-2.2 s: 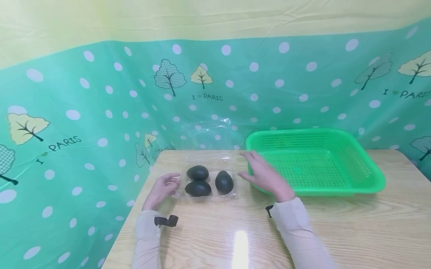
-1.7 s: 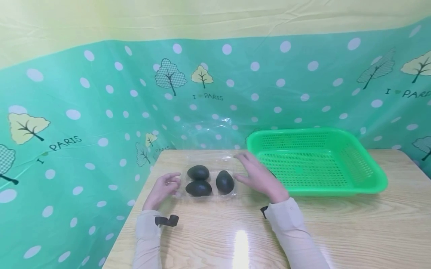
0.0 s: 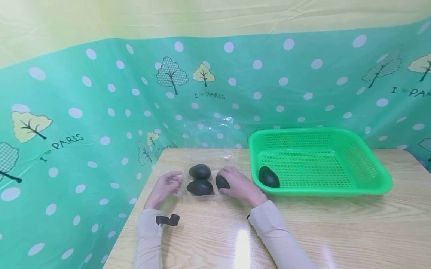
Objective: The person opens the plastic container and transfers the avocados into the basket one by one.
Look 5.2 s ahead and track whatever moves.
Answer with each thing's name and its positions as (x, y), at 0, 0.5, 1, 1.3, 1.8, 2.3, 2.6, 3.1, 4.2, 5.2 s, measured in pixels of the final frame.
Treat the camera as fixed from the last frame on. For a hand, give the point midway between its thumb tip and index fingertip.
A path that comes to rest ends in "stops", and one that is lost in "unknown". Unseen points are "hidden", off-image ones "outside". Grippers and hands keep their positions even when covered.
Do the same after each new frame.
dark avocado: (223, 182) (220, 183) (219, 182) (218, 182) (217, 182) (217, 180) (218, 179) (219, 175) (228, 171) (242, 163)
right hand: (216, 185) (213, 185) (212, 185) (211, 185) (210, 185) (211, 183) (211, 182) (212, 177) (221, 172) (235, 165)

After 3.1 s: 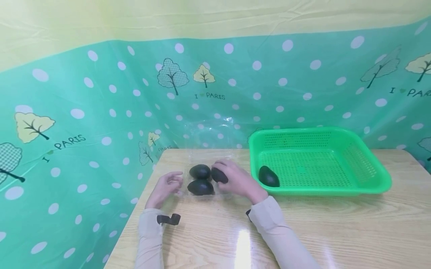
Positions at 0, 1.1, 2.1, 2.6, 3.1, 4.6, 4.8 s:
dark avocado: (220, 175) (231, 171) (246, 163) (254, 161) (263, 161) (284, 159) (284, 161)
right hand: (213, 176) (222, 171) (235, 165) (243, 161) (253, 160) (275, 162) (276, 163)

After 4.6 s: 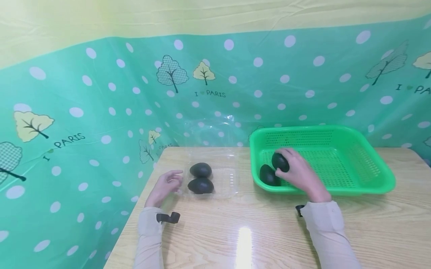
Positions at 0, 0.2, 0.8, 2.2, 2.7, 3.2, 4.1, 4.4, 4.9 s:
dark avocado: (281, 162) (282, 163) (282, 166) (282, 176) (286, 169) stops
right hand: (275, 161) (277, 162) (277, 166) (279, 167) (273, 161) (259, 161) (237, 165) (231, 168) (220, 171)

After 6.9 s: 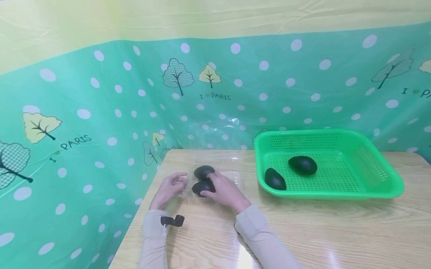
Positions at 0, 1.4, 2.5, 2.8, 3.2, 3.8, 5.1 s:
dark avocado: (204, 188) (203, 185) (216, 172) (223, 169) (231, 165) (246, 159) (273, 156)
right hand: (201, 186) (201, 186) (212, 174) (219, 170) (228, 165) (244, 159) (272, 154)

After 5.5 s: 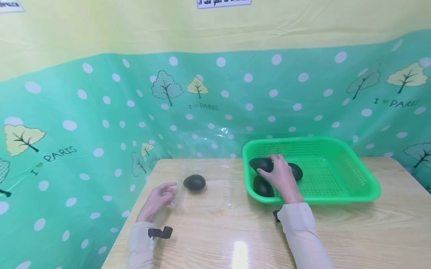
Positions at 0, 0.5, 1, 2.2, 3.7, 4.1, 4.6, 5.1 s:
right hand: (261, 164) (263, 166) (263, 170) (248, 162) (205, 175) (198, 179) (194, 183) (193, 185)

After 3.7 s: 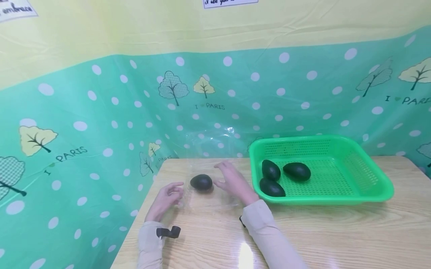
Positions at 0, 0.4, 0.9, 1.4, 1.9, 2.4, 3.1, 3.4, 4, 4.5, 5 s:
dark avocado: (201, 182) (201, 182) (202, 183) (202, 183) (202, 182) (210, 175) (234, 172) (243, 171) (261, 168) (276, 170) (287, 173)
right hand: (212, 175) (205, 178) (201, 183) (199, 185) (198, 183) (207, 176) (229, 172) (239, 171) (257, 169) (271, 170) (284, 172)

